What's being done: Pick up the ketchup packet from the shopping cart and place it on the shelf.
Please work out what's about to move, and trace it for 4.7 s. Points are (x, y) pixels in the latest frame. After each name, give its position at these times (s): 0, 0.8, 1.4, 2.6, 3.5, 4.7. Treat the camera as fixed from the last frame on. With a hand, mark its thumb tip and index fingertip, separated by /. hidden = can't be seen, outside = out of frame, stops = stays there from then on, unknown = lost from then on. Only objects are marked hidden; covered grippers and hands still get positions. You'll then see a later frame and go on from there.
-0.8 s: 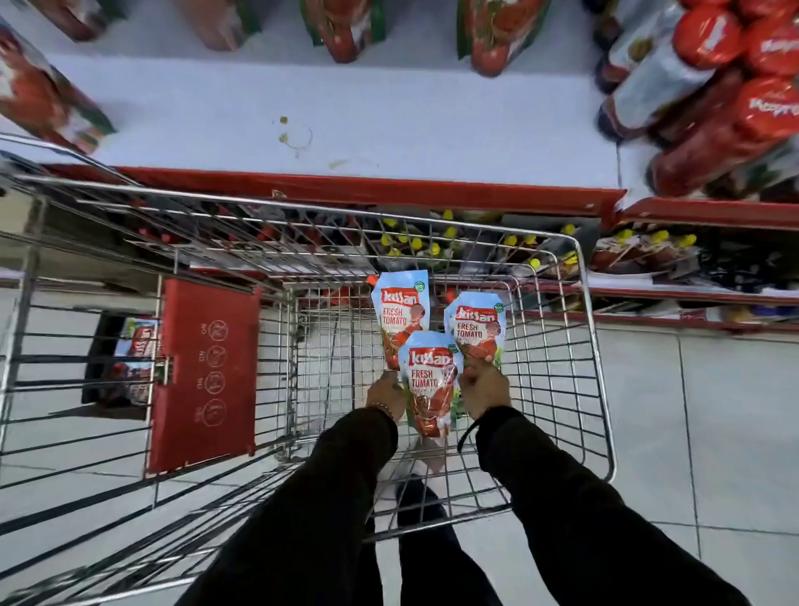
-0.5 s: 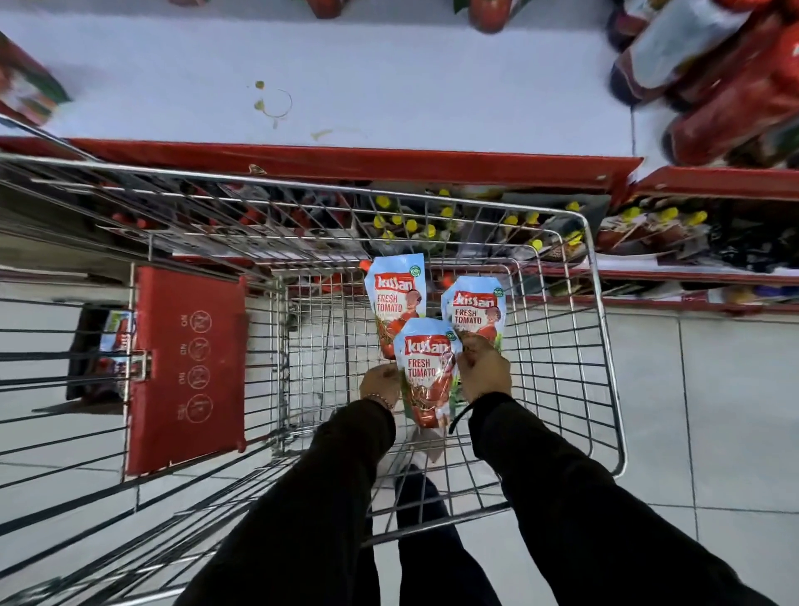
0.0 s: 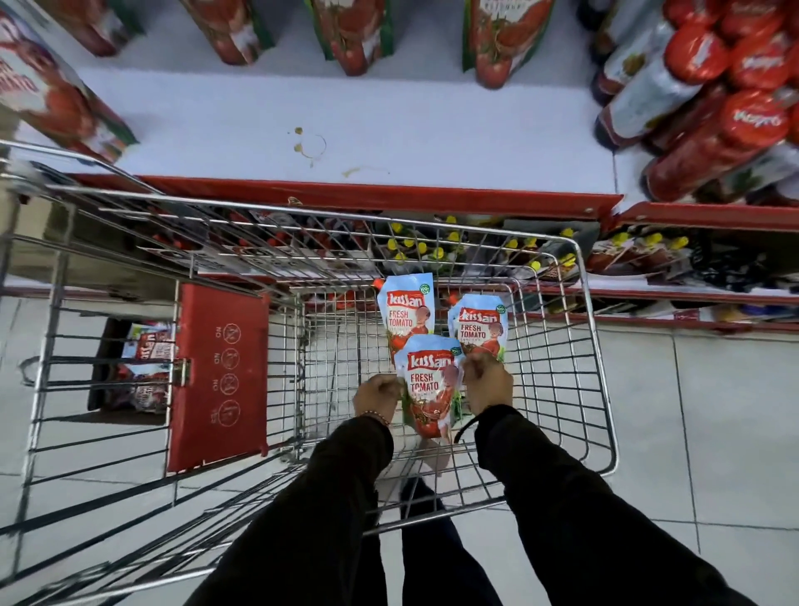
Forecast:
Kissan tomato ketchup pouch: (431, 385) (305, 260) (189, 87) (186, 117) stops
Kissan tomato ketchup pouch: (407, 312) (407, 312) (407, 312) (407, 312) (408, 322) (366, 279)
left hand: (396, 388)/(401, 385) (230, 265)/(233, 258) (76, 62)/(72, 63) (260, 262)/(247, 234) (383, 330)/(392, 333) (308, 285)/(315, 277)
right hand: (467, 362)/(462, 366) (332, 258)/(330, 240) (192, 56)/(185, 40) (349, 271)/(350, 257) (432, 323)/(430, 323) (407, 291)/(410, 280)

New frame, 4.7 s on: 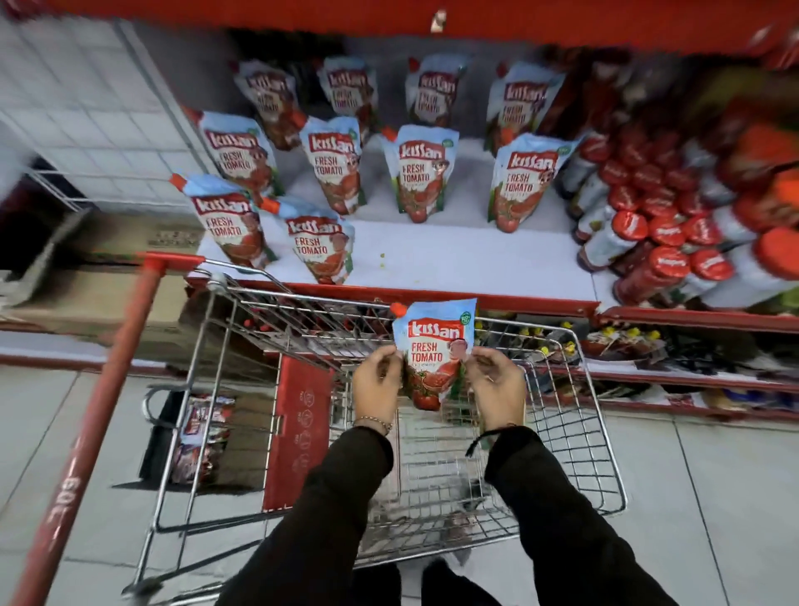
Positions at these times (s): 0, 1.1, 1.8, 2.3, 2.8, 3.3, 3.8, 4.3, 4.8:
Kissan tomato ketchup pouch: (434, 352) (422, 247) stops
Kissan tomato ketchup pouch: (500, 400) (500, 400) (500, 400) (500, 400) (504, 405) (496, 411) (498, 393) (534, 332) (549, 246)
left hand: (397, 355)/(399, 350) (384, 248)/(389, 248) (393, 272)/(385, 259) (465, 382)/(467, 375) (479, 410)/(475, 408) (469, 418)/(474, 419) (469, 391)/(468, 393) (492, 329)/(489, 327) (504, 242)/(503, 242)
right hand: (465, 360)/(466, 353) (451, 254)/(451, 253) (472, 285)/(473, 272) (513, 388)/(520, 383) (526, 414)/(525, 420) (521, 413)/(516, 414) (526, 407)/(526, 404) (571, 343)/(570, 337) (577, 258)/(580, 251)

